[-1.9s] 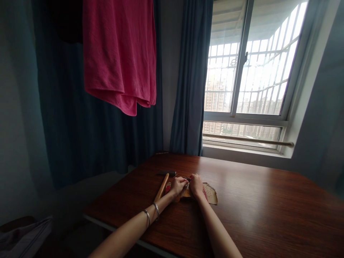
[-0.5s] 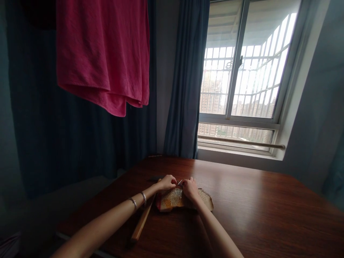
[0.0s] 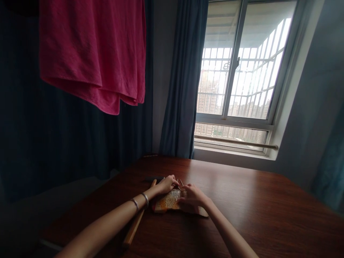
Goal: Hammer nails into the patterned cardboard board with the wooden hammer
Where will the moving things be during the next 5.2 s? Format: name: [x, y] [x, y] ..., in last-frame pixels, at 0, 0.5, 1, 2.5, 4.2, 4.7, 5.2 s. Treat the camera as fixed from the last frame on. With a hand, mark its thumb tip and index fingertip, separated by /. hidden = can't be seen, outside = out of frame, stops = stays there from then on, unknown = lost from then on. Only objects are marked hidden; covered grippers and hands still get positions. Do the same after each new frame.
patterned cardboard piece: [179, 203] [183, 207] [197, 188] [199, 185] [200, 182] [225, 203] [223, 205]
left hand: [176, 185]/[179, 185] [167, 179]/[173, 179] [158, 177]/[158, 176] [215, 204]/[219, 203] [200, 172]/[198, 174] [222, 190]/[217, 194] [220, 193]/[214, 195]
right hand: [182, 201]/[181, 189] [185, 210]/[188, 199] [197, 183]/[198, 181] [202, 195]/[201, 188] [207, 192]/[208, 180] [227, 189]/[229, 195] [224, 193]/[226, 199]

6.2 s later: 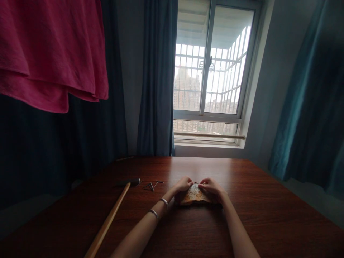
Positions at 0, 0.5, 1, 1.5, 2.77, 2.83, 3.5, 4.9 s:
left hand: [195, 183]/[192, 188] [193, 184]/[192, 184] [196, 201]/[193, 193] [196, 199]/[193, 194] unknown
right hand: [199, 185]/[200, 186] [200, 185]/[202, 183] [200, 185]/[200, 187] [200, 193]/[200, 185] [213, 178]/[211, 172] [213, 179]/[210, 173] [213, 180]/[209, 177] [200, 195]/[199, 179]

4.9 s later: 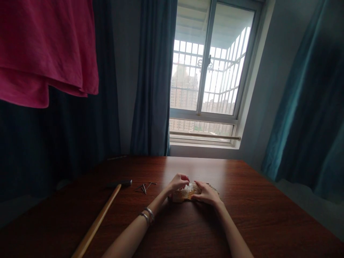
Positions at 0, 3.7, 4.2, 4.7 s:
wooden-handled hammer: [105, 211] [124, 194] [138, 181] [191, 178]
left hand: [189, 183]/[190, 184] [182, 185]/[183, 188] [183, 186]/[184, 187] unknown
right hand: [194, 198]/[194, 181] [122, 202]/[117, 204] [138, 193]/[138, 198] [184, 190]/[186, 190]

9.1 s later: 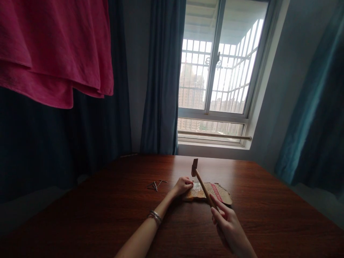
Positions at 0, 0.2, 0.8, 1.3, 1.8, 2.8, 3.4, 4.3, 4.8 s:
wooden-handled hammer: [204, 189] [204, 191] [204, 189] [204, 191] [204, 191] hidden [235, 190] stops
left hand: [193, 185]/[192, 189] [193, 185]/[193, 188] [193, 185]/[192, 189] [193, 185]/[193, 189] [192, 185]/[193, 188] [184, 179]/[189, 180] [184, 179]/[189, 181] [177, 175]/[176, 175] [167, 179]/[163, 177]

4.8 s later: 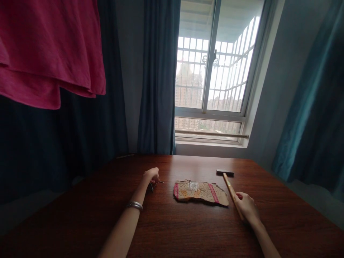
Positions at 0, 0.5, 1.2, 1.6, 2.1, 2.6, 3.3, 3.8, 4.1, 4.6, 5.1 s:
metal nail: hidden hidden [192, 176] [195, 176] [195, 178] [191, 183] stops
right hand: [235, 194]/[234, 195] [236, 194]/[235, 195] [201, 176]/[199, 175] [197, 178]/[195, 177] [196, 177]/[195, 176] [194, 181]/[191, 180] [193, 184]/[190, 184] [192, 185]/[191, 186] [203, 181]/[201, 179] [239, 198]/[245, 204] [234, 202]/[237, 204]

